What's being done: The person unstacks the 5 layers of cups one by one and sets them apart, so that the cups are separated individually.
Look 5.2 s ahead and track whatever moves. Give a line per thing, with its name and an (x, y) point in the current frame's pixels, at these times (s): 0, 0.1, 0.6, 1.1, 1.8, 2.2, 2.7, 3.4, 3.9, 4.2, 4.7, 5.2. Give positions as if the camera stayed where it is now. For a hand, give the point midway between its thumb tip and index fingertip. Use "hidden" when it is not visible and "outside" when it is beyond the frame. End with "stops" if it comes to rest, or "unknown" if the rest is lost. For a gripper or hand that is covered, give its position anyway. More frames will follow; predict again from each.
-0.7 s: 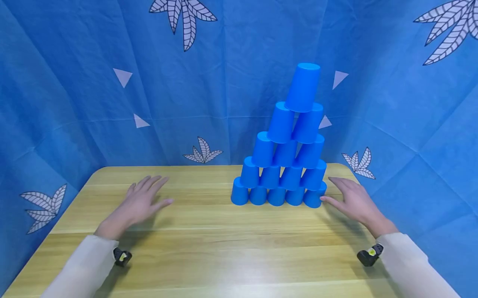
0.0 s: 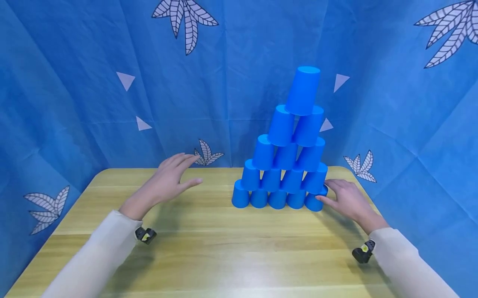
blue plastic cup: (303, 90) (303, 90) (303, 90) (303, 90) (303, 90) (305, 90) (278, 84) (239, 126) (216, 155) (211, 166) (209, 180) (208, 185)
left hand: (203, 168) (208, 163) (237, 138) (266, 113) (302, 80) (309, 75) (281, 69) (237, 111) (214, 142) (210, 154) (207, 169) (206, 173)

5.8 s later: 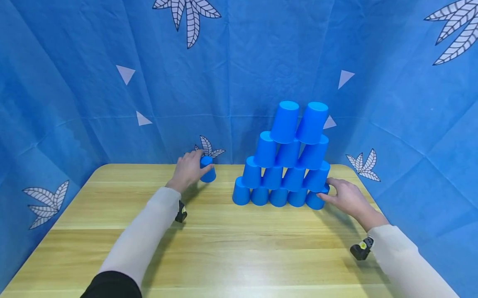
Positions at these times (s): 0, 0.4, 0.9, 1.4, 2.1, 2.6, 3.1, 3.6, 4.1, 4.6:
blue plastic cup: (285, 122) (285, 122) (285, 122) (285, 122) (286, 123) (280, 119) (250, 115) (218, 128) (197, 145) (187, 156)
left hand: (210, 157) (224, 144) (257, 124) (278, 112) (295, 107) (288, 104) (257, 101) (224, 115) (202, 134) (190, 147)

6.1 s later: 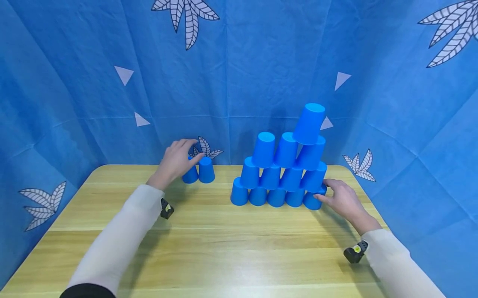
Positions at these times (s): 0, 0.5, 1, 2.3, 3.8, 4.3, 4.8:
blue plastic cup: (309, 124) (309, 124) (309, 124) (310, 123) (213, 137) (184, 151) (168, 164)
left hand: (202, 149) (233, 136) (271, 123) (319, 109) (221, 125) (193, 141) (172, 154)

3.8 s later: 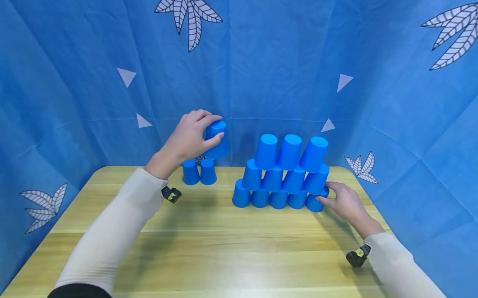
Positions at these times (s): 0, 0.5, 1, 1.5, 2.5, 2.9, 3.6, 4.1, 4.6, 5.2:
blue plastic cup: (216, 140) (187, 154) (171, 166) (172, 172) (176, 174) stops
blue plastic cup: (267, 151) (267, 151) (267, 151) (267, 151) (267, 151) (267, 151) (267, 151) (267, 151) (267, 153) (246, 149)
left hand: (224, 127) (195, 143) (174, 156) (173, 161) (177, 156) (191, 151) (233, 146) (262, 143) (276, 141) (254, 136)

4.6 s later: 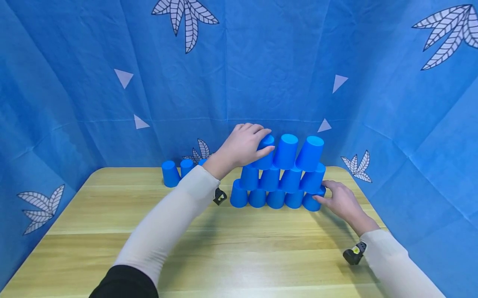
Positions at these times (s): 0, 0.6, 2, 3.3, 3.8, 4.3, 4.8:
blue plastic cup: (264, 152) (243, 149) (168, 178) (154, 173) stops
left hand: (272, 141) (250, 136) (172, 170) (156, 165) (157, 164) (166, 155) (191, 149)

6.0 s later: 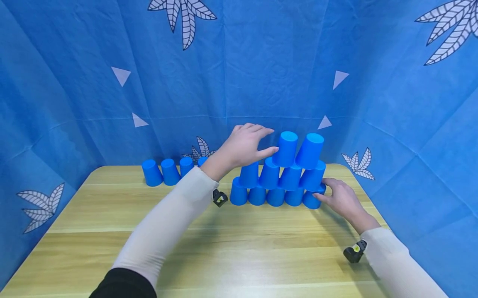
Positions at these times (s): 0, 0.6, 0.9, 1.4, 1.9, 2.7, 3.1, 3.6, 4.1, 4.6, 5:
blue plastic cup: (285, 149) (286, 150) (286, 150) (269, 150) (238, 158) (185, 175) (160, 184) (139, 185) (131, 178) (134, 175) (134, 175)
left hand: (276, 141) (295, 137) (295, 137) (277, 138) (245, 145) (190, 164) (164, 172) (141, 173) (133, 167) (137, 163) (136, 160)

